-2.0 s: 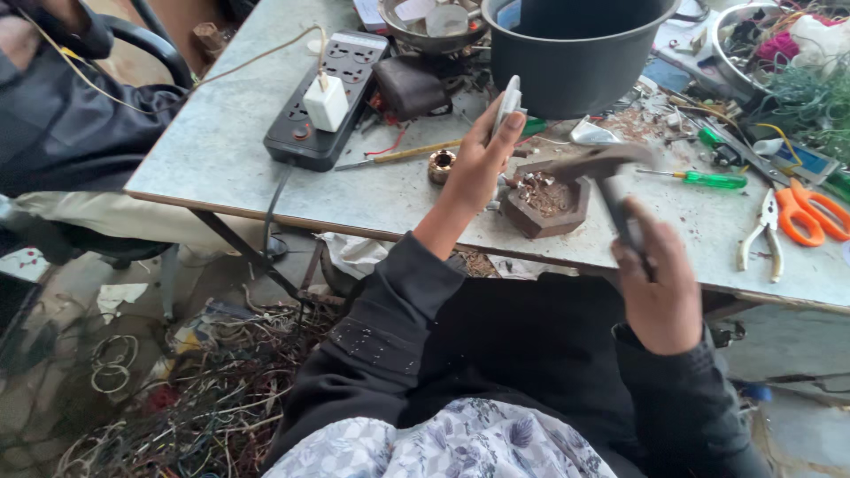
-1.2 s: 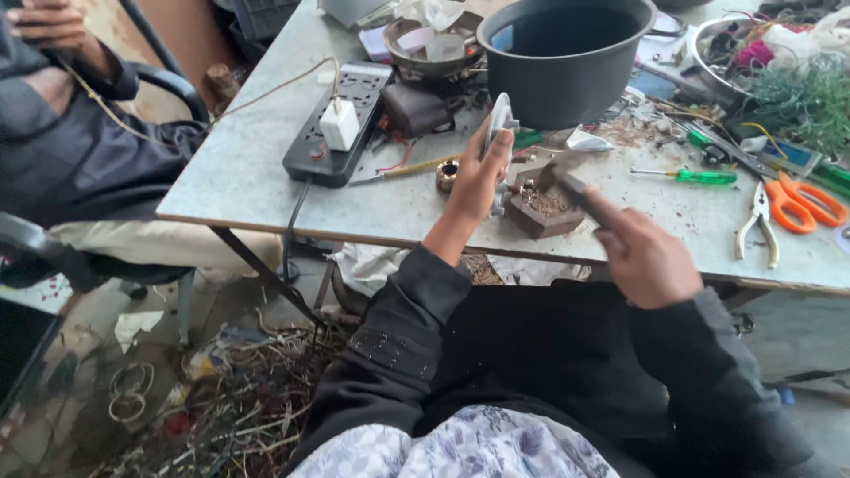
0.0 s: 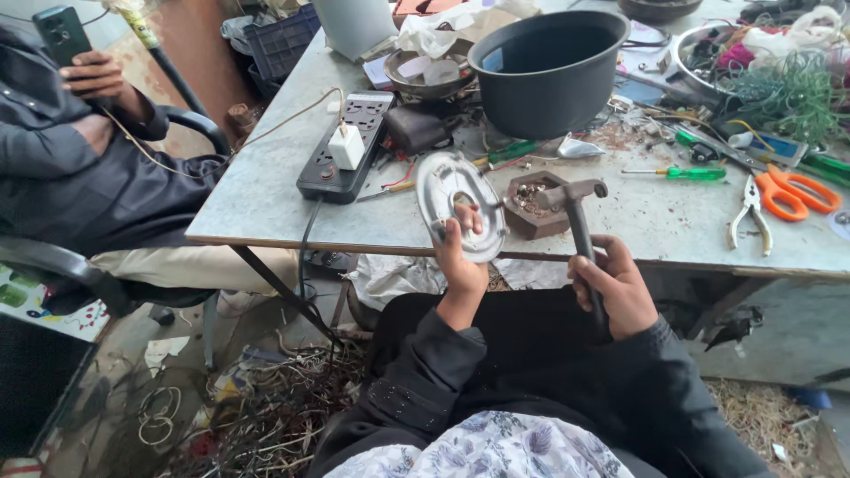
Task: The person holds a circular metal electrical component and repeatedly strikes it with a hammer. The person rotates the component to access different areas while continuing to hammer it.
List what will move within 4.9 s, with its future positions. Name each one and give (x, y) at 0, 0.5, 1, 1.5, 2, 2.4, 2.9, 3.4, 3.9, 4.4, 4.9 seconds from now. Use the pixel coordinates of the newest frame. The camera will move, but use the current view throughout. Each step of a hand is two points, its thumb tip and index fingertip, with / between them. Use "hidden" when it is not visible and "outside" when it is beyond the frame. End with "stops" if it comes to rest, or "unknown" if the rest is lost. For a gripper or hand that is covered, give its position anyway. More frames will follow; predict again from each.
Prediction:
round silver metal heating plate: (461, 206) (410, 238) (396, 299) (375, 344) (373, 378) (380, 377) (389, 359) (386, 355) (383, 356) (386, 356) (392, 352)
claw hammer with dark handle: (583, 246) (714, 292) (538, 313) (552, 335) (565, 357) (569, 352) (567, 362) (563, 358) (559, 364) (557, 367) (560, 378)
left hand: (451, 222)/(450, 194) (374, 274)/(405, 228) (327, 350)/(390, 274) (307, 410)/(371, 311) (308, 456)/(373, 336) (318, 457)/(385, 345) (319, 431)/(391, 348) (318, 422)/(380, 332) (317, 429)/(379, 333) (305, 419)/(371, 327) (299, 401)/(375, 316)
right hand: (580, 261)/(580, 243) (753, 297)/(715, 238) (561, 335)/(512, 321) (571, 367)/(523, 337) (582, 388)/(531, 355) (584, 381)/(539, 361) (574, 392)/(537, 368) (568, 388)/(534, 367) (569, 395)/(532, 372) (565, 397)/(530, 372) (556, 405)/(538, 369)

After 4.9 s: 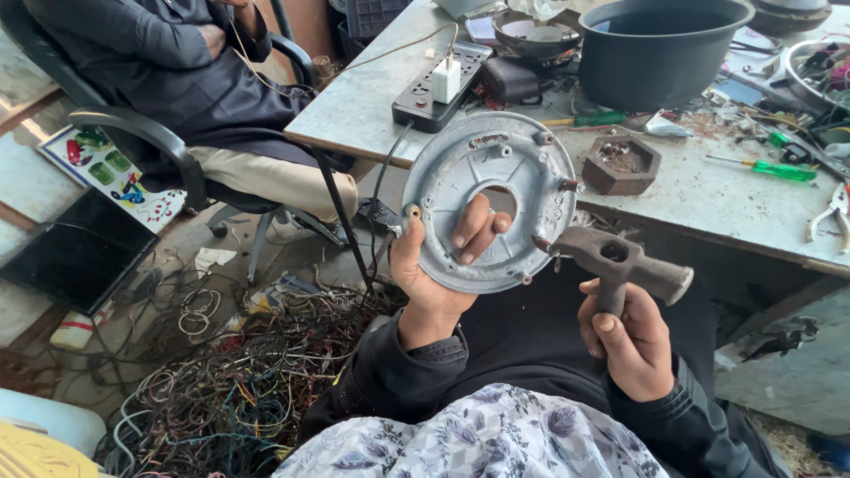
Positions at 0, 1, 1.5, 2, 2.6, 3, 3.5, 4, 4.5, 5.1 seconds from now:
round silver metal heating plate: (489, 202) (489, 204) (477, 202) (482, 213) (475, 224) (499, 235) (511, 256) (469, 224) (476, 225) (432, 206)
claw hammer with dark handle: (612, 295) (616, 290) (612, 273) (605, 296) (582, 276) (577, 281) (569, 281) (565, 278) (607, 278) (564, 284)
left hand: (405, 220)/(478, 175) (398, 217)/(476, 180) (417, 238)/(477, 185) (411, 232)/(480, 187) (429, 231)/(465, 237) (515, 309)/(494, 214) (515, 339)/(518, 291) (413, 215)/(456, 192) (417, 201)/(463, 193) (386, 226)/(421, 179)
right hand: (604, 316)/(591, 287) (622, 318)/(584, 297) (620, 298)/(584, 288) (592, 314)/(571, 293) (600, 278)/(564, 301) (597, 272)/(566, 301) (584, 272)/(560, 307) (574, 280)/(553, 307) (597, 291)/(578, 296) (550, 307)/(566, 277)

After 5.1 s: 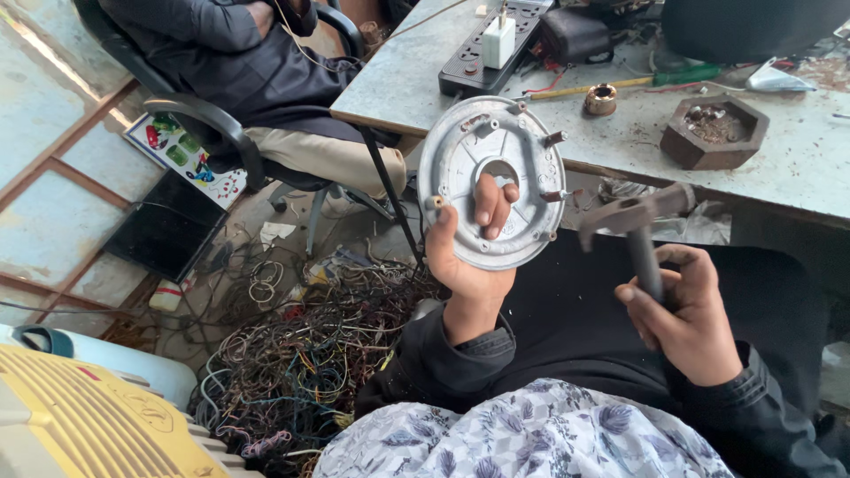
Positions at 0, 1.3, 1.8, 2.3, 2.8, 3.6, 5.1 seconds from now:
round silver metal heating plate: (491, 183) (579, 131) (687, 56) (688, 50) (696, 45) (697, 51) (641, 69)
claw hammer with dark handle: (645, 266) (774, 243) (778, 239) (765, 236) (773, 199) (751, 146) (775, 206)
left hand: (439, 210)/(479, 152) (578, 153)/(578, 123) (698, 75)/(697, 15) (707, 68)/(695, 18) (708, 53)/(694, 13) (716, 60)/(689, 16) (634, 75)/(631, 35)
right hand: (628, 291)/(649, 257) (779, 230)/(771, 204) (767, 243)/(770, 208) (751, 245)/(776, 204) (756, 222)/(794, 167) (772, 127)/(793, 70) (757, 213)/(799, 162)

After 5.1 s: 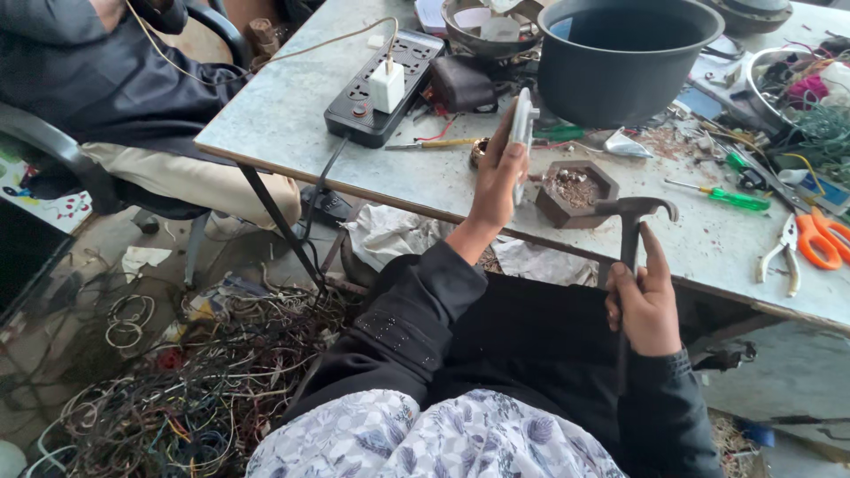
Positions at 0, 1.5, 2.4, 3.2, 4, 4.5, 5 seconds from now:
round silver metal heating plate: (521, 138) (488, 177) (446, 278) (468, 298) (454, 289) (438, 274) (437, 276)
claw hammer with dark handle: (628, 266) (659, 274) (580, 332) (562, 335) (556, 337) (556, 339) (553, 332)
left hand: (514, 146)/(513, 104) (484, 192)/(490, 172) (413, 370)/(445, 261) (449, 383)/(458, 277) (432, 376)/(442, 261) (387, 328)/(434, 261) (398, 334)/(436, 284)
right hand: (615, 272)/(644, 228) (644, 287)/(654, 263) (604, 328)/(563, 295) (577, 340)/(549, 312) (570, 347)/(545, 315) (566, 354)/(542, 324) (551, 350)/(549, 316)

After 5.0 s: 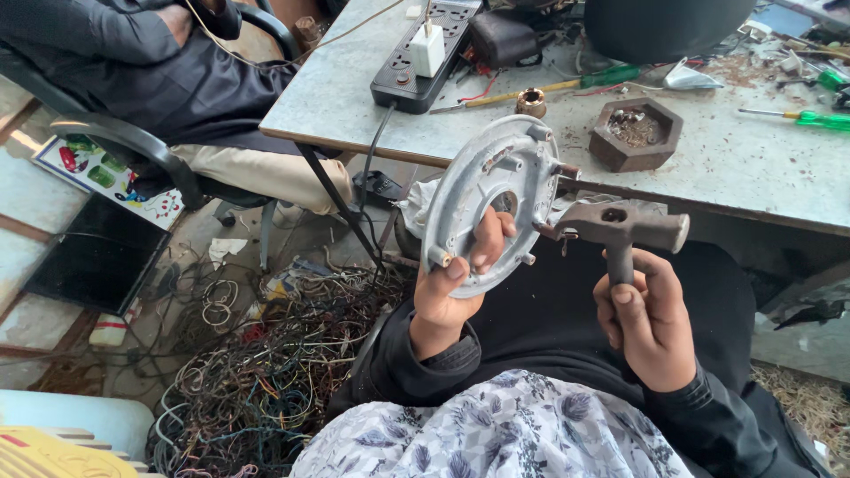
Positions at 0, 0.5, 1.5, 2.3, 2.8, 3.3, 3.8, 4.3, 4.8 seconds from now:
round silver metal heating plate: (491, 206) (493, 202) (478, 198) (484, 199) (482, 199) (467, 196) (431, 224) (409, 249) (425, 268)
claw hammer with dark handle: (620, 270) (624, 274) (636, 272) (630, 271) (626, 270) (621, 267) (593, 261) (561, 260) (557, 271)
left hand: (457, 265)/(491, 215) (433, 244)/(489, 191) (402, 223)/(461, 169) (410, 222)/(471, 175) (406, 221)/(471, 179) (379, 214)/(450, 165) (367, 266)/(423, 206) (397, 309)/(411, 260) (400, 326)/(428, 263)
right hand: (619, 288)/(615, 254) (642, 286)/(611, 264) (624, 283)/(600, 262) (611, 289)/(600, 259) (611, 284)/(596, 260) (607, 280)/(591, 269) (599, 238)/(558, 236) (541, 247)/(528, 241) (530, 250)/(517, 240)

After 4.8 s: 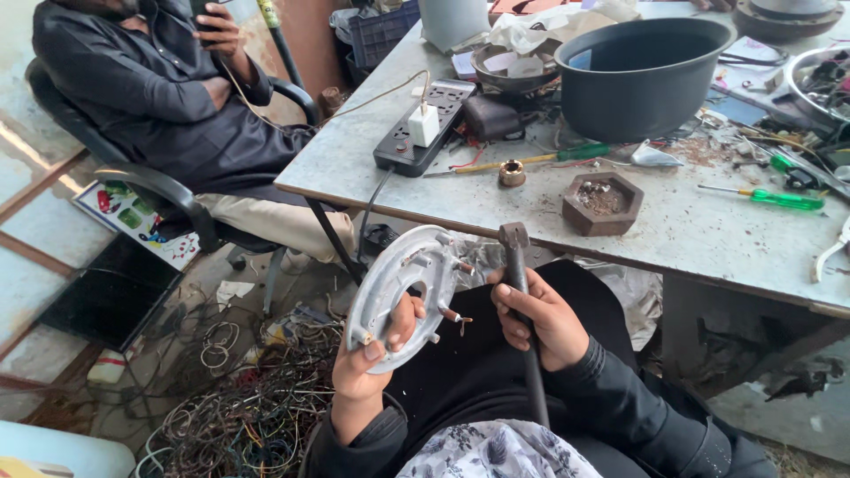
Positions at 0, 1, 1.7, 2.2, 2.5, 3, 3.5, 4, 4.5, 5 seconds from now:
round silver metal heating plate: (402, 297) (526, 287) (575, 272) (556, 262) (465, 196) (435, 177) (457, 191) (532, 224) (576, 199) (579, 197)
claw hammer with dark handle: (523, 308) (617, 321) (641, 319) (642, 312) (711, 222) (740, 216) stops
left hand: (376, 346)/(407, 294) (458, 282)/(521, 254) (520, 257)/(553, 252) (519, 262)/(537, 257) (435, 207)/(437, 190) (407, 190)/(415, 174) (428, 199)/(433, 183) (501, 219)/(513, 215) (547, 172)/(549, 164) (552, 177)/(537, 157)
right hand: (502, 289)/(492, 280) (593, 296)/(585, 297) (651, 294)/(636, 292) (641, 288)/(630, 283) (685, 230)/(707, 214) (626, 186)/(627, 175) (656, 164)/(652, 152) (656, 181)/(646, 180) (646, 188)/(640, 186) (647, 190)/(641, 185)

